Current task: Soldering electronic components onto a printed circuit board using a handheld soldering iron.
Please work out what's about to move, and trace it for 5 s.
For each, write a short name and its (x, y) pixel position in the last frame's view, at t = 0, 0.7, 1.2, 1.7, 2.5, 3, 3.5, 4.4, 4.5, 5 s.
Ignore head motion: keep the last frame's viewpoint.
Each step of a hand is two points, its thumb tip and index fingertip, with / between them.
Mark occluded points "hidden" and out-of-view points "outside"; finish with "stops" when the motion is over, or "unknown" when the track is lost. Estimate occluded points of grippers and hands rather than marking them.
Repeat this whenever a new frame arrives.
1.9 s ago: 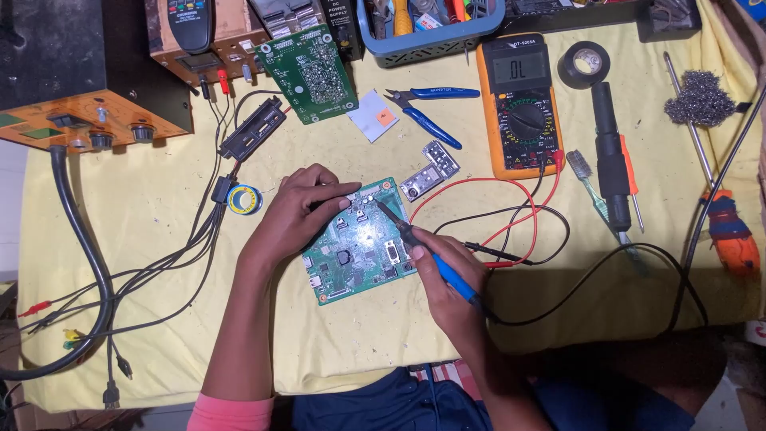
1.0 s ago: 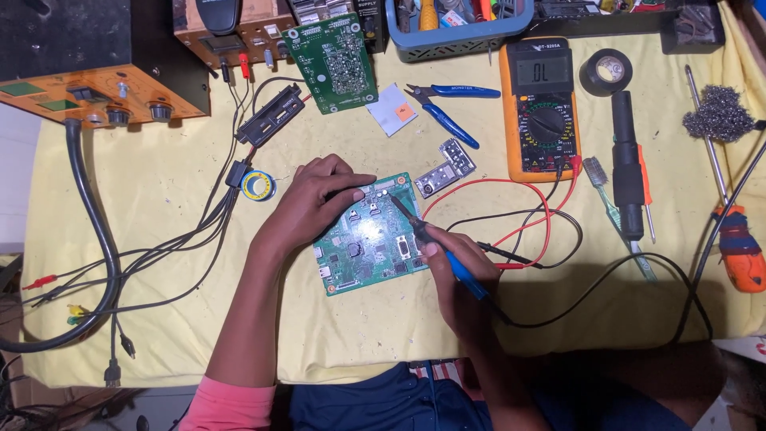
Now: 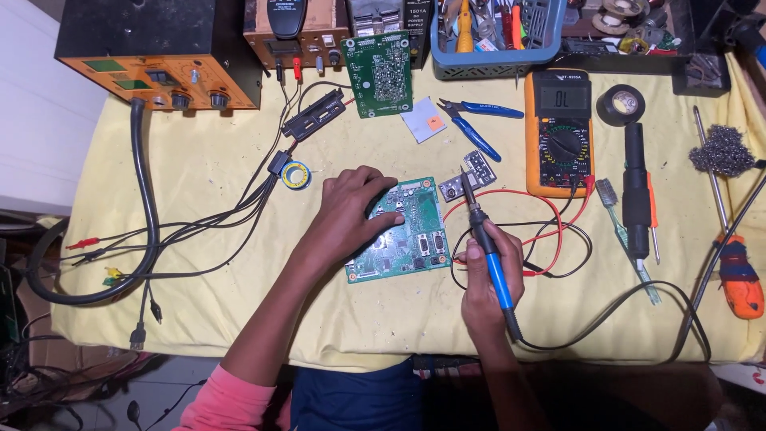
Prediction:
blue-handled soldering iron: (492, 254) (496, 257) (506, 258) (507, 260) (486, 277) (475, 271) (470, 267) (476, 268) stops
green circuit board with ports: (393, 230) (387, 226) (386, 225) (378, 220) (361, 228) (373, 200) (376, 190) stops
left hand: (401, 219)/(397, 187) (397, 205)/(401, 184) (446, 258)/(426, 231) (409, 270)/(415, 250) (366, 292)/(381, 278) (369, 259)/(381, 243) (383, 245)/(385, 234) (394, 215)/(396, 209) stops
right hand: (475, 248)/(486, 224) (479, 249)/(490, 225) (493, 251)/(506, 227) (495, 252)/(506, 228) (464, 263)/(469, 249) (455, 260)/(457, 244) (456, 254)/(455, 244) (459, 255)/(458, 245) stops

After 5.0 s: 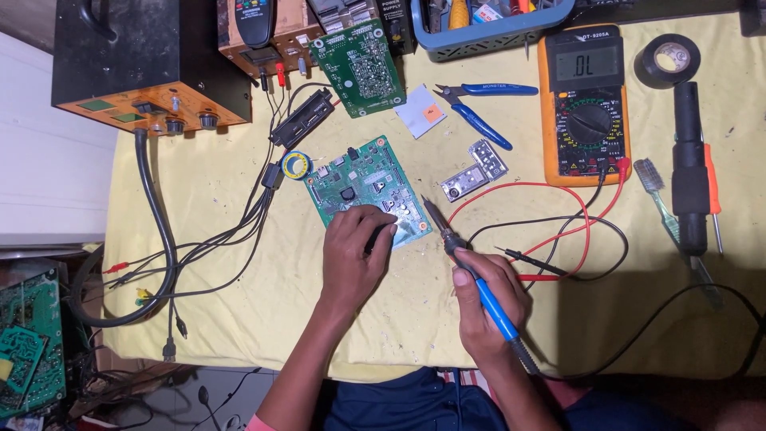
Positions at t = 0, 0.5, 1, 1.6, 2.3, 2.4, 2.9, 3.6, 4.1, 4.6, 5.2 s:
blue-handled soldering iron: (479, 281) (478, 279) (477, 281) (478, 280) (492, 286) (491, 287) (451, 301) (424, 297) (417, 300) stops
left hand: (391, 225)/(394, 219) (395, 225)/(403, 212) (393, 225)/(401, 214) (393, 226)/(399, 211) (385, 202)/(403, 185) (386, 204)/(403, 185) (383, 196)/(396, 175) (380, 194)/(391, 169) stops
right hand: (461, 272)/(459, 254) (461, 266)/(457, 253) (463, 270)/(455, 258) (464, 271)/(457, 257) (476, 279)/(478, 255) (474, 279)/(477, 255) (436, 292)/(435, 266) (410, 291)/(405, 266) (406, 293)/(397, 270) stops

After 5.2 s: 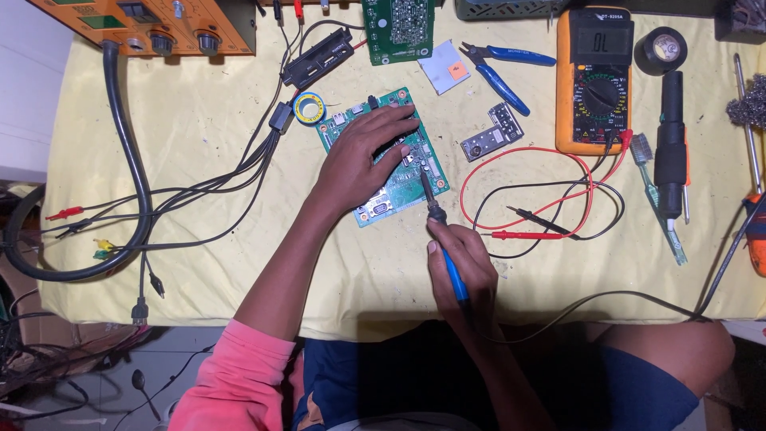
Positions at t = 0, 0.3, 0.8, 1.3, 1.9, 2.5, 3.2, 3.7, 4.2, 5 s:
blue-handled soldering iron: (445, 251) (447, 250) (506, 252) (511, 247) (532, 252) (537, 259) (527, 259) (515, 245) (486, 223) (487, 253)
blue and yellow solder spool: (309, 108) (309, 108) (309, 108) (309, 108) (309, 108) (309, 110) (372, 162) (409, 194) (416, 214) (377, 175)
left hand: (407, 145)/(420, 122) (407, 145)/(420, 121) (392, 138)/(412, 124) (390, 136)/(408, 127) (398, 129)/(411, 116) (311, 129)/(319, 94) (362, 160)/(385, 139) (435, 204)/(435, 190) (443, 222)/(443, 212) (401, 167)/(396, 170)
right hand: (438, 245)/(429, 219) (438, 242)/(433, 217) (493, 252)/(501, 220) (496, 246)/(507, 216) (516, 256)/(536, 222) (523, 261)/(538, 230) (510, 261)/(528, 230) (483, 233)/(489, 222) (455, 212)/(465, 213) (477, 254)/(475, 219)

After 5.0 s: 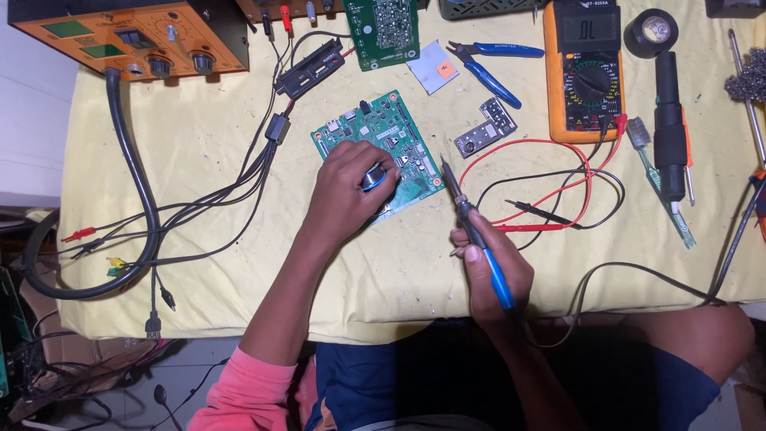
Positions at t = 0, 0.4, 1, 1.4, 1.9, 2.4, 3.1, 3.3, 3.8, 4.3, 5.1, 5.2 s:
blue-handled soldering iron: (485, 248) (462, 250) (454, 246) (453, 245) (451, 244) (451, 244) (448, 244) (446, 244) (443, 250) stops
blue and yellow solder spool: (373, 178) (384, 175) (388, 175) (392, 175) (393, 176) (394, 175) (389, 173) (389, 173) (388, 172) (388, 171) (384, 170) (379, 166)
left hand: (396, 168)/(391, 171) (407, 167)/(400, 168) (410, 167)/(402, 167) (413, 166)/(405, 168) (411, 167)/(405, 168) (411, 167)/(405, 167) (410, 162)/(402, 165) (410, 162)/(402, 164) (409, 162)/(401, 165) (407, 163)/(399, 164) (405, 161)/(398, 161) (401, 156)/(395, 157)
right hand: (475, 249)/(471, 215) (450, 247)/(440, 223) (443, 242)/(435, 216) (441, 242)/(435, 214) (439, 242)/(433, 214) (439, 241)/(434, 216) (438, 241)/(432, 213) (437, 242)/(431, 216) (429, 246)/(420, 220) (429, 247)/(420, 223) stops

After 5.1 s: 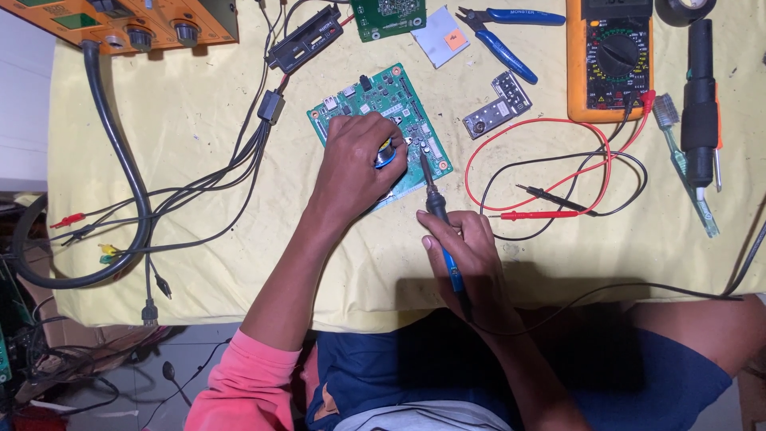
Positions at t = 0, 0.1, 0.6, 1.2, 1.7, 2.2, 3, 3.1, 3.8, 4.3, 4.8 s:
blue and yellow solder spool: (384, 153) (379, 149) (336, 123) (319, 112) (312, 114) (304, 117) stops
left hand: (407, 143)/(400, 144) (403, 138)/(396, 139) (363, 102)/(348, 105) (327, 106)/(325, 92) (371, 111)/(369, 86) (420, 139)/(424, 132) (418, 121)/(424, 118) stops

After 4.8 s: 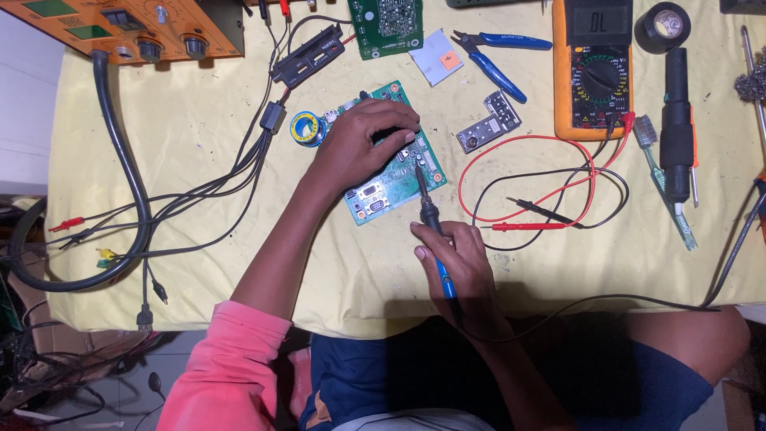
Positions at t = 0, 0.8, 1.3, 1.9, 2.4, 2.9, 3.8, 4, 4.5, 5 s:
left hand: (416, 132)/(422, 130) (414, 134)/(421, 131) (419, 118)/(428, 112) (456, 62)/(458, 61) (476, 69)/(482, 62) (463, 67)/(468, 58) (414, 153)/(422, 155) (415, 153)/(421, 155) stops

